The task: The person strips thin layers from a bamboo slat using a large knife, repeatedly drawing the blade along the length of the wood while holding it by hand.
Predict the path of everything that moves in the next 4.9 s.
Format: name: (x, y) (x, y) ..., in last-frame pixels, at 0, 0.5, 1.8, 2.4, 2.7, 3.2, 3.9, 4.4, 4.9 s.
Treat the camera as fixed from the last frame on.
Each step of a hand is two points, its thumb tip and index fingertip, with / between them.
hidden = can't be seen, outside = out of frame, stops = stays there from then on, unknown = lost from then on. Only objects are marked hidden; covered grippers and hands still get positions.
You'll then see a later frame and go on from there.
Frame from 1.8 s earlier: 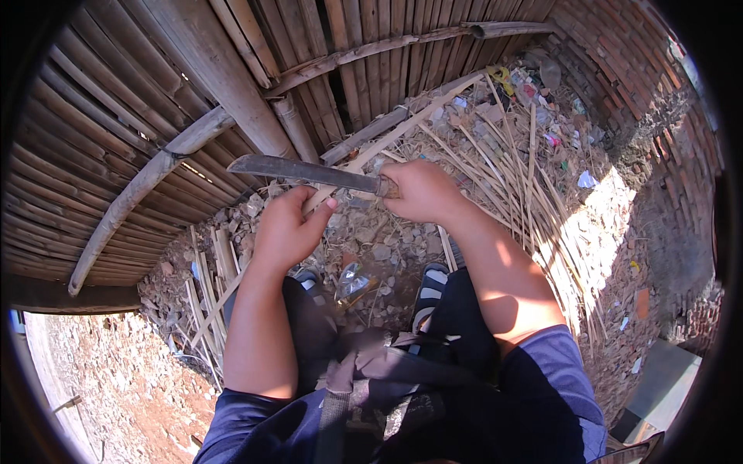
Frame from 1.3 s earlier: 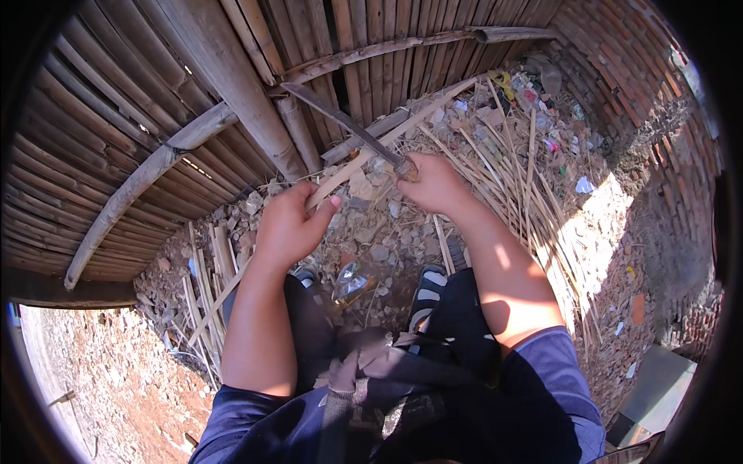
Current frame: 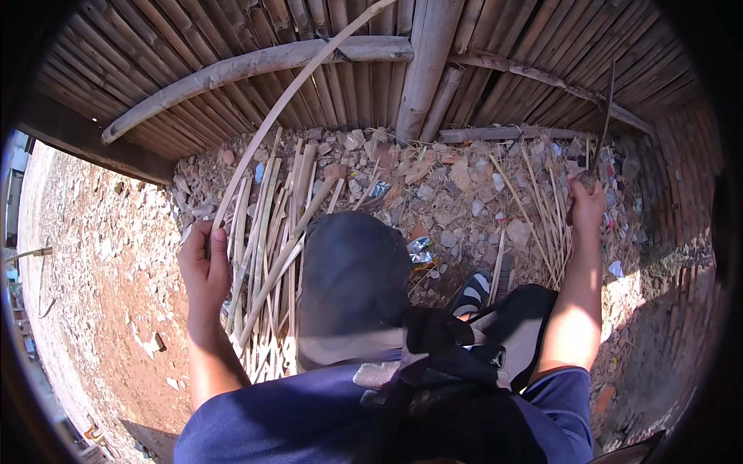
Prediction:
large machete knife: (602, 137) (630, 162) (537, 289) (511, 282) (532, 313) (525, 271) hidden hidden (584, 235)
left hand: (217, 229)/(220, 230) (239, 275)/(215, 260) (261, 244)/(255, 239) (271, 257)/(261, 247) (281, 257)/(271, 246) (270, 288)/(262, 277) (272, 249)/(267, 244) (445, 195)/(436, 179) (434, 202)/(428, 190)
right hand: (570, 177)/(574, 181) (602, 208)/(605, 214) (519, 312)/(525, 314) (494, 318)/(496, 317) (520, 339)/(521, 339) (522, 299)/(536, 292) (532, 284)/(537, 281) (537, 287)/(543, 284) (576, 270)/(582, 266)

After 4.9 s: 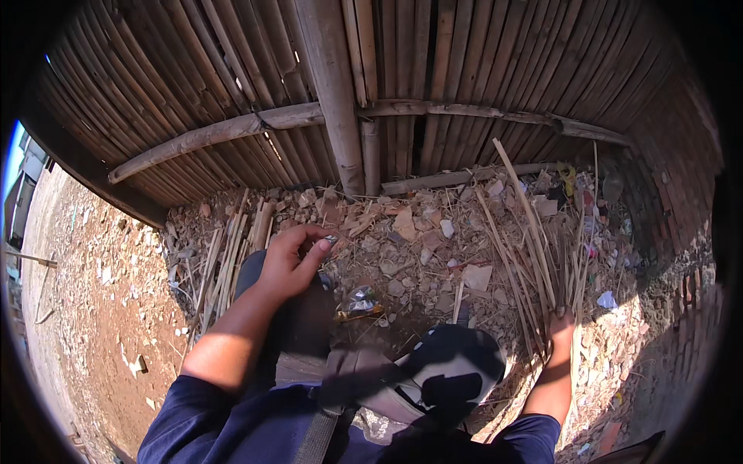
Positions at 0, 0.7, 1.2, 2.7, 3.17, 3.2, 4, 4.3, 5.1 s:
large machete knife: (561, 273) (633, 249) (514, 299) (462, 236) (491, 152) (474, 158) (399, 175) (375, 181) (381, 186)
long thin bamboo slat: (550, 290) (620, 325) (548, 332) (416, 253) (376, 209) (371, 209) (402, 197) (395, 200) (398, 209)
left hand: (327, 244)/(326, 235) (340, 245)/(337, 236) (393, 206)/(391, 195) (384, 260)/(376, 248) (360, 220)/(342, 219) (359, 219)/(341, 219) (363, 213)/(347, 217) (364, 213)/(348, 216) (363, 219)/(347, 224)
right hand: (554, 312)/(561, 307) (622, 317)/(628, 310) (546, 348)/(549, 327) (507, 294)/(515, 270) (481, 220)/(494, 215) (476, 223)/(489, 217) (437, 233)/(449, 216) (420, 233)/(433, 223) (426, 235)/(439, 223)

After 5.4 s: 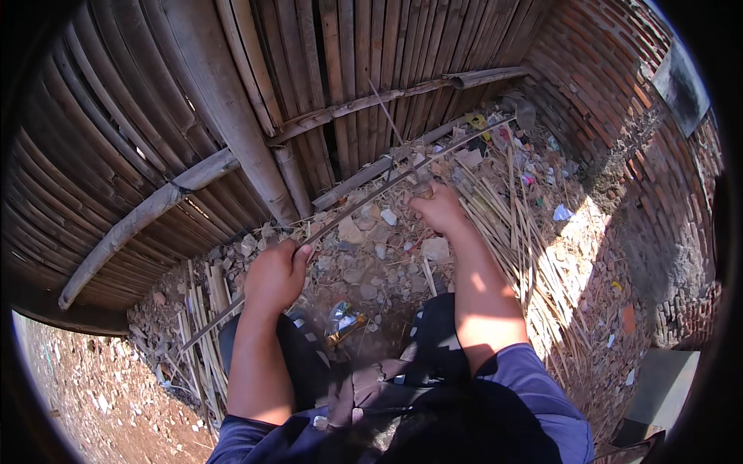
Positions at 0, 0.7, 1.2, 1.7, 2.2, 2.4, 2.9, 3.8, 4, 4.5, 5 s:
large machete knife: (398, 137) (343, 173) (335, 178) (328, 185) (368, 147) (304, 221) (306, 225) (330, 185) (302, 229) (302, 230) (305, 220)
long thin bamboo slat: (333, 223) (360, 188) (345, 182) (337, 189) (338, 214) (335, 219) (338, 228) (333, 219) stops
left hand: (307, 248)/(295, 258) (299, 246)/(290, 257) (292, 240)/(285, 256) (303, 250)/(286, 259) (319, 260)/(300, 265) (321, 262)/(301, 265) (327, 265)/(306, 265) (323, 258)/(302, 262) (322, 259)/(301, 263) (325, 261)/(304, 264) (325, 265)/(305, 266)
right hand: (405, 201)/(410, 194) (387, 217)/(393, 199) (383, 223)/(389, 202) (380, 224)/(388, 208) (391, 206)/(395, 194) (368, 239)/(370, 219) (369, 242)/(372, 225) (374, 229)/(379, 216) (364, 247)/(366, 229) stops

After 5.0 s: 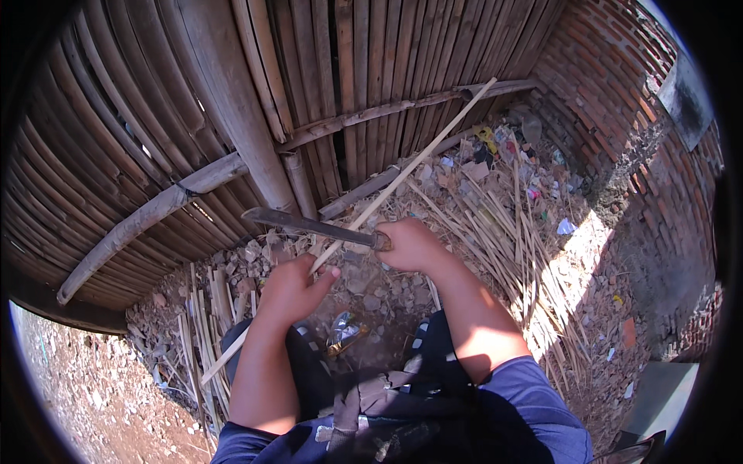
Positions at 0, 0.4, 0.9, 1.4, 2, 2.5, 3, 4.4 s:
large machete knife: (317, 227) (363, 177) (379, 168) (428, 149) (457, 146) (441, 148) (422, 154) (356, 177)
long thin bamboo slat: (346, 233) (348, 237) (345, 230) (345, 238) (342, 232) (349, 245) (344, 244) (329, 241)
left hand: (337, 274)/(316, 275) (340, 277)/(319, 277) (335, 275)/(316, 277) (330, 278)/(306, 281) (321, 272)/(302, 273) (327, 274)/(307, 275) (323, 271)/(306, 270) (318, 257)/(300, 267)
right hand: (377, 256)/(379, 237) (393, 235)/(396, 224) (397, 229)/(401, 223) (410, 213)/(410, 209) (429, 208)/(425, 197) (423, 207)/(420, 199) (415, 212)/(412, 203) (390, 229)/(398, 214)

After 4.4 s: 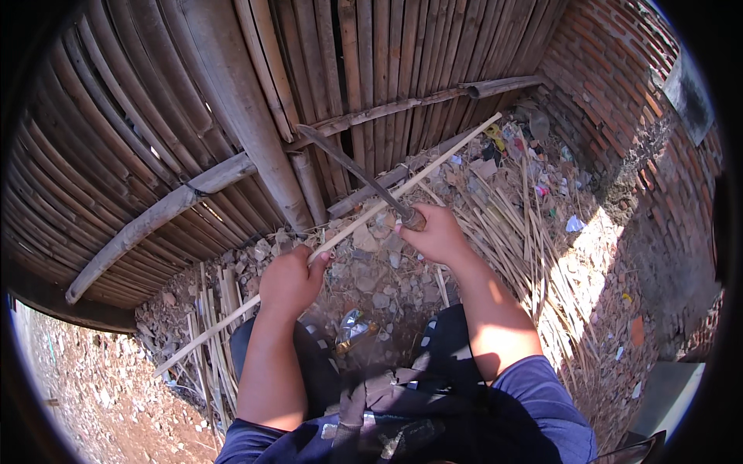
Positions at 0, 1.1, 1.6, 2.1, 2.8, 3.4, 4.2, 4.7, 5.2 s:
large machete knife: (362, 175) (359, 180) (367, 175) (341, 197) (342, 202) (332, 228) (364, 171) (351, 188) (322, 237)
left hand: (325, 254)/(307, 265) (333, 252)/(320, 261) (339, 259)/(319, 266) (340, 262)/(322, 265) (345, 269)/(324, 271) (343, 265)/(319, 268) (342, 264)/(319, 269) (343, 267)/(320, 271) (345, 269)/(321, 274)
right hand: (396, 226)/(405, 211) (400, 230)/(403, 216) (403, 229)/(405, 213) (387, 247)/(390, 229) (392, 242)/(392, 224) (385, 252)/(391, 234) (400, 224)/(404, 209) (392, 237)/(397, 218) (384, 254)/(386, 234)

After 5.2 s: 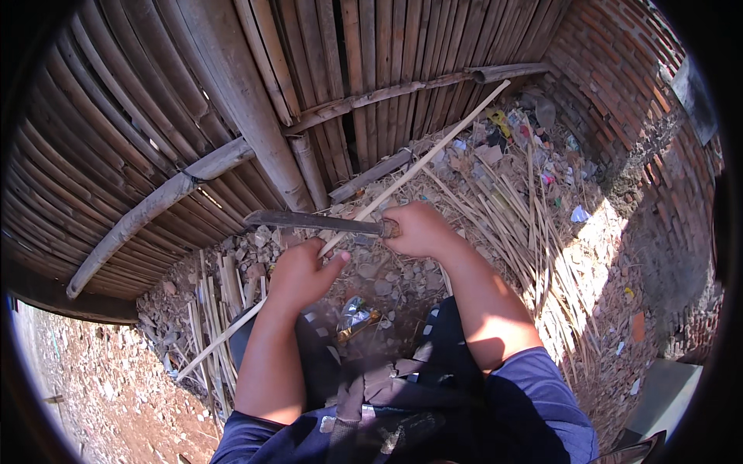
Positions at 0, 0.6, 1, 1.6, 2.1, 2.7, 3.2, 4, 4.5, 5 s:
large machete knife: (323, 223) (332, 204) (356, 180) (345, 193) (327, 211) (346, 187) (340, 199) (339, 200) (341, 201) (339, 208)
right hand: (387, 241)/(389, 220) (390, 233)/(394, 216) (402, 223)/(407, 209) (395, 229)/(399, 212) (388, 236)/(391, 214) (393, 225)/(400, 210) (392, 230)/(395, 212) (393, 232)/(394, 212) (393, 233)/(394, 216) (392, 236)/(392, 220)

